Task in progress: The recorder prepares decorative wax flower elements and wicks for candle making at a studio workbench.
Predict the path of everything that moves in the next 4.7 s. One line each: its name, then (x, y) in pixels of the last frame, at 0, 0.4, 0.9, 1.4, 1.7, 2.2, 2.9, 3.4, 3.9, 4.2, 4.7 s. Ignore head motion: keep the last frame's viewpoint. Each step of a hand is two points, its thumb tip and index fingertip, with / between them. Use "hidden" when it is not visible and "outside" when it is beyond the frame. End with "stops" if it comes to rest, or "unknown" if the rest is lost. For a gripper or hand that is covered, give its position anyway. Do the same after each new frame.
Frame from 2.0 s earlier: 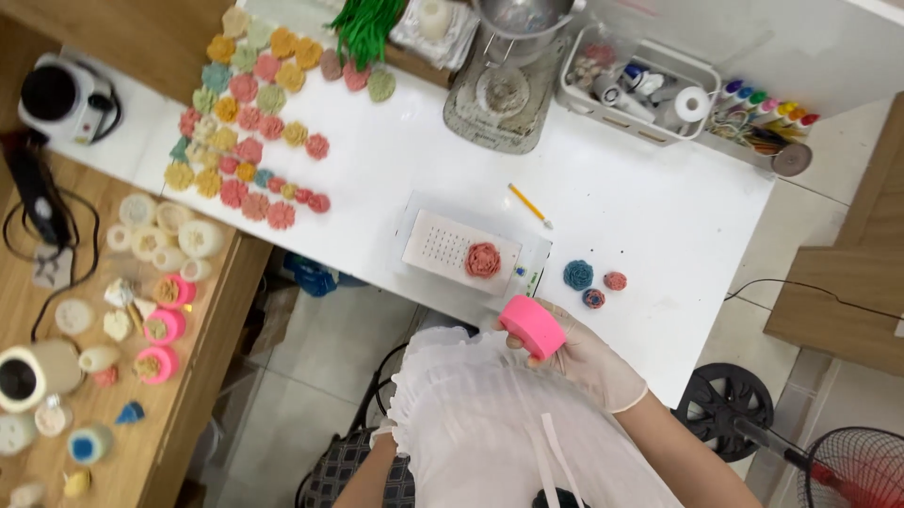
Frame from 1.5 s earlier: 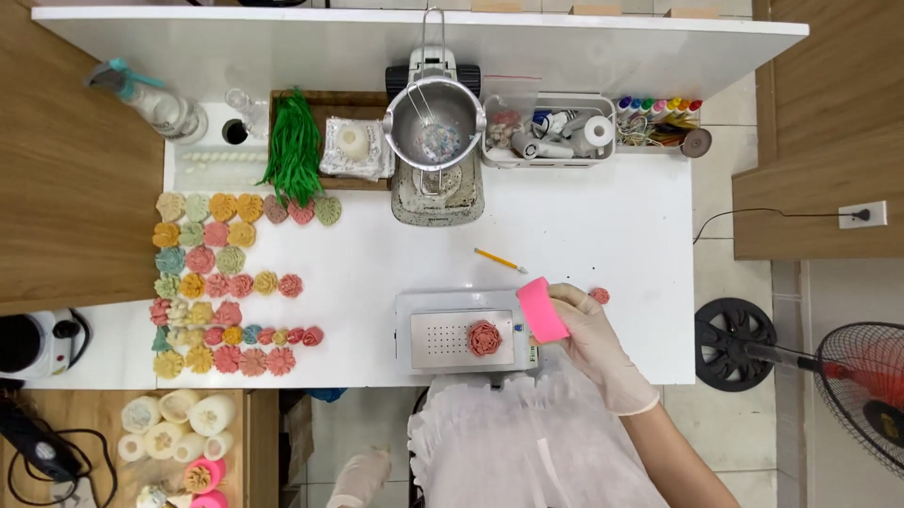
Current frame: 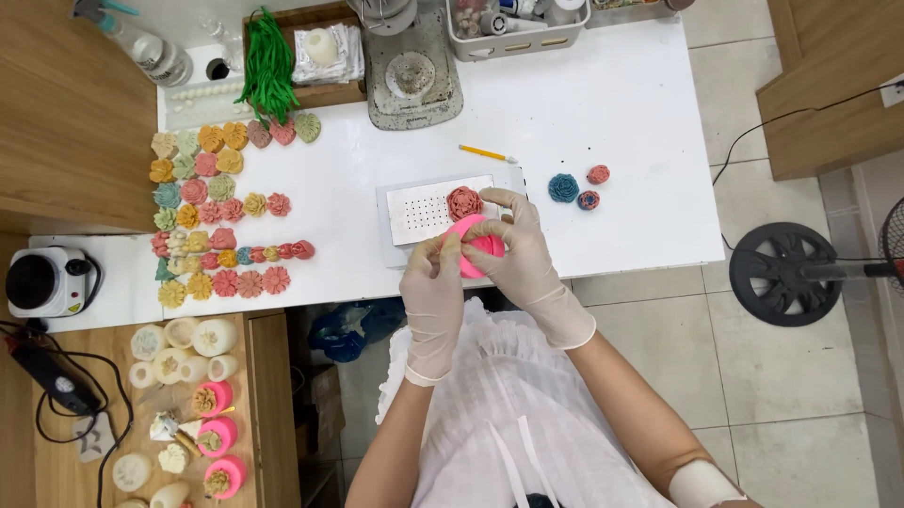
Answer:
pink silicone mold: (476, 246) (476, 250) (444, 234) (408, 225) (395, 228) (392, 226) (387, 220) (403, 224) (408, 229) (399, 226) (393, 229)
left hand: (454, 242)/(454, 240) (456, 241)/(453, 244) (432, 226)/(428, 227) (380, 219)/(385, 217) (364, 224)/(370, 224) (364, 225)/(370, 226) (382, 234)/(385, 212) (405, 238)/(396, 214) (407, 238)/(401, 220) (388, 236)/(385, 221) (380, 239)/(379, 225)
right hand: (467, 252)/(469, 232) (470, 256)/(473, 242) (444, 238)/(445, 224) (450, 210)/(453, 202) (455, 192)/(456, 182) (448, 185)/(459, 176) (390, 233)/(385, 213) (405, 235)/(402, 213) (411, 230)/(415, 218) (443, 181)/(451, 177) (451, 178)/(451, 173)

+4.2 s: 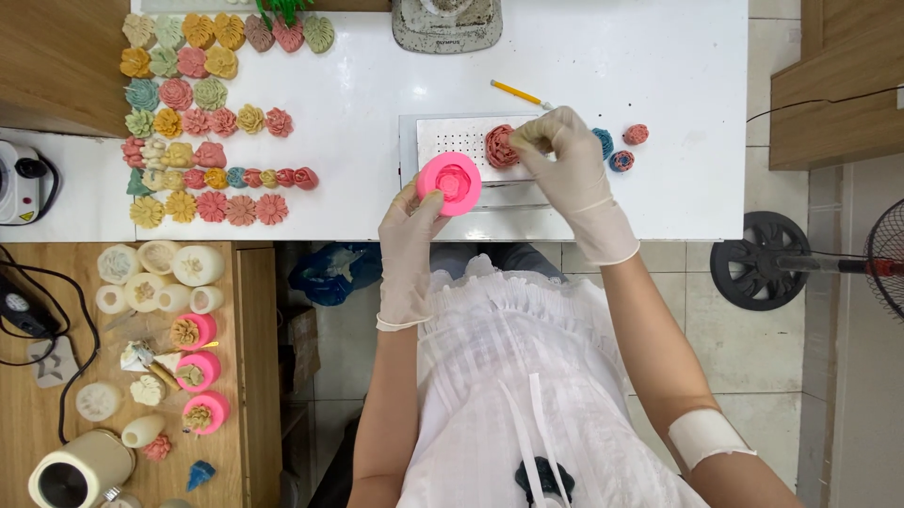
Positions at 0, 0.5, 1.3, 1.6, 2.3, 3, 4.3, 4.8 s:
pink silicone mold: (449, 183) (442, 186) (445, 188) (443, 168) (464, 173) stops
left hand: (438, 194)/(431, 174) (429, 196)/(424, 178) (418, 170)/(426, 171) (419, 166)/(419, 163) (443, 178)/(446, 171) (449, 183)/(448, 171) (455, 183)/(447, 168) (471, 186)/(450, 167)
right hand: (514, 143)/(523, 139) (515, 138)/(516, 132) (466, 186)/(466, 175) (455, 186)/(459, 171) (464, 183)/(475, 160) (466, 182)/(478, 162) (470, 178)/(480, 162) (481, 169)/(491, 166)

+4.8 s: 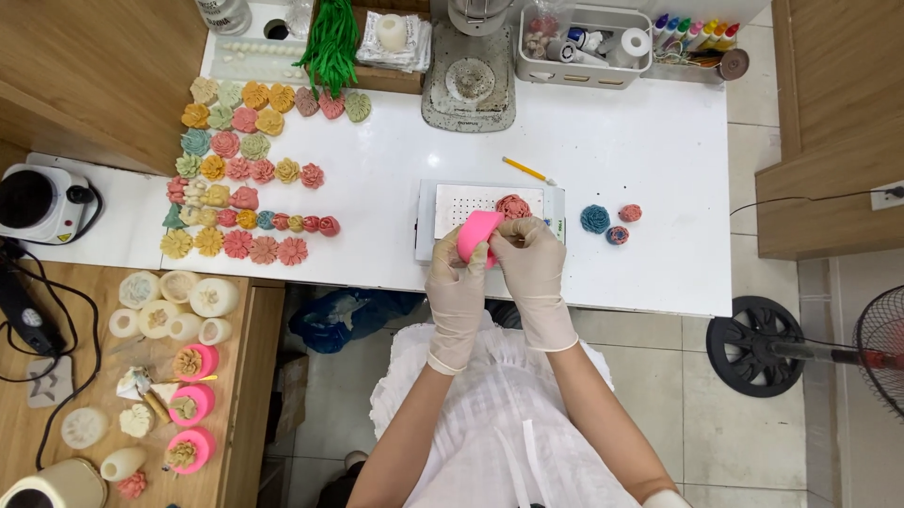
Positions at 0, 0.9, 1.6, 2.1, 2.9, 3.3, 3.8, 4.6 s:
pink silicone mold: (479, 236) (446, 236) (455, 233) (461, 234) (461, 239) (466, 242) stops
left hand: (484, 247)/(465, 230) (431, 236)/(430, 229) (441, 233)/(441, 232) (444, 234)/(444, 226) (434, 236)/(440, 232) (444, 232)/(451, 231) (444, 239)/(449, 236) (458, 235)/(453, 235)
right hand: (492, 234)/(501, 231) (513, 198)/(514, 201) (483, 225)/(480, 210) (475, 240)/(469, 223) (461, 247)/(463, 230) (463, 250)/(462, 230) (457, 263)/(465, 239) (466, 265)/(471, 240)

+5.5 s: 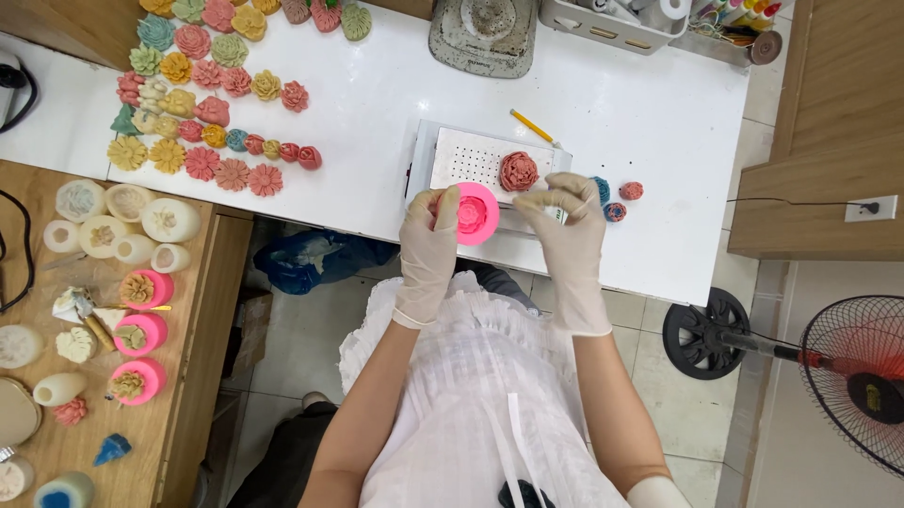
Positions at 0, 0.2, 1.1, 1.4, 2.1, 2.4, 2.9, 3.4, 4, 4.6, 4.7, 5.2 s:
pink silicone mold: (469, 213) (459, 213) (457, 198) (460, 201) (458, 189) (457, 188) (461, 198) (461, 273) (477, 261) (489, 282) (495, 278) (522, 291)
left hand: (455, 194)/(454, 200) (438, 197)/(441, 202) (425, 188)/(436, 189) (437, 196)/(438, 193) (458, 206)/(442, 177) (461, 206)/(445, 183) (465, 217)/(443, 186) (466, 255)/(454, 261) (477, 260)/(471, 253) (486, 266)/(490, 271) (485, 262)/(484, 268) (541, 273)/(493, 267)
right hand: (517, 208)/(527, 199) (530, 175)/(538, 167) (521, 168)/(525, 159) (500, 189)/(497, 179) (500, 192)/(495, 181) (500, 195)/(494, 181) (496, 200)/(502, 171) (449, 305)/(462, 228) (458, 289)/(463, 237) (468, 305)/(471, 258) (471, 296)/(484, 259) (499, 306)/(505, 266)

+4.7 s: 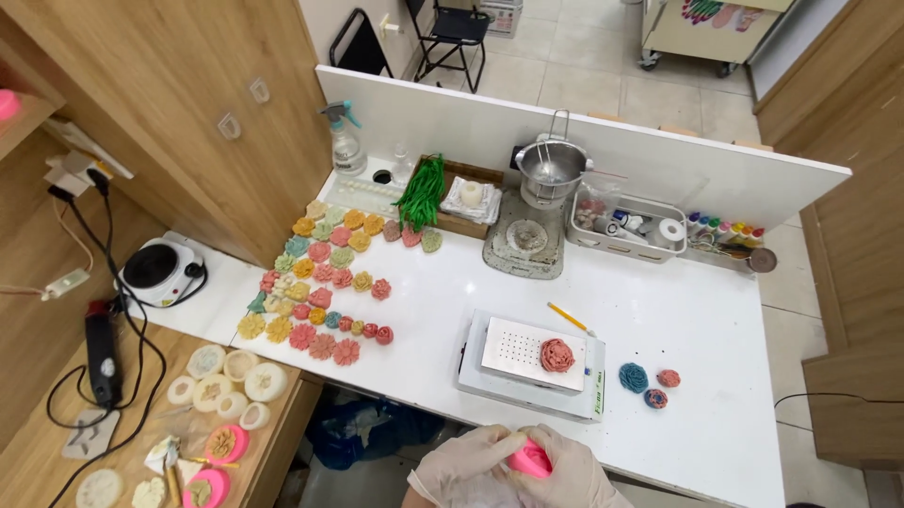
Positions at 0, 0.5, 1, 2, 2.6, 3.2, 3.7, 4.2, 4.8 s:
pink silicone mold: (530, 457) (551, 471) (589, 447) (649, 409) (614, 382) (519, 368) (526, 363) stops
large coral wax flower: (555, 356) (555, 356) (555, 356) (555, 356) (542, 367) (483, 359) (515, 361) (523, 352) (521, 356)
left hand: (520, 442)/(522, 451) (550, 433)/(517, 430) (581, 397)/(605, 375) (561, 392)/(515, 348) (554, 393)/(531, 358) (496, 381)/(471, 348) (528, 387)/(505, 347) (538, 375)/(514, 339) (535, 380)/(515, 341)
right hand: (506, 472)/(519, 438) (531, 483)/(536, 444) (625, 494)/(629, 467) (642, 426)/(643, 383) (604, 398)/(607, 351) (518, 395)/(526, 335) (572, 379)/(580, 359) (580, 366)/(584, 367) (531, 361)/(532, 347)

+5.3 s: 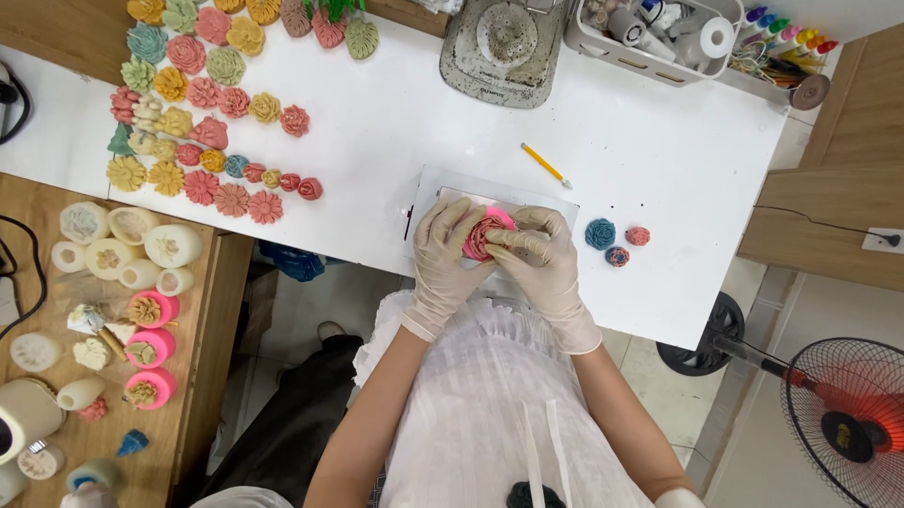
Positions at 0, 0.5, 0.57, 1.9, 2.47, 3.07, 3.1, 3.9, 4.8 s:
pink silicone mold: (490, 231) (490, 231) (490, 231) (486, 235) (488, 243) (491, 245) (490, 246) (448, 261) (84, 438)
large coral wax flower: (483, 237) (483, 240) (486, 240) (484, 237) (484, 242) (487, 244) (488, 244) (443, 262) (87, 442)
left hand: (496, 256)/(482, 212) (502, 257)/(480, 210) (502, 255)/(479, 211) (513, 262)/(464, 196) (517, 266)/(468, 205) (521, 264)/(473, 210) (521, 264)/(473, 210) (481, 274)/(425, 233) (131, 411)/(25, 448)
right hand: (489, 252)/(495, 232) (502, 249)/(503, 230) (504, 248)/(507, 225) (518, 229)/(510, 211) (510, 222)/(506, 214) (508, 252)/(506, 244) (508, 253)/(505, 245) (532, 225)/(520, 220) (304, 227)/(293, 222)

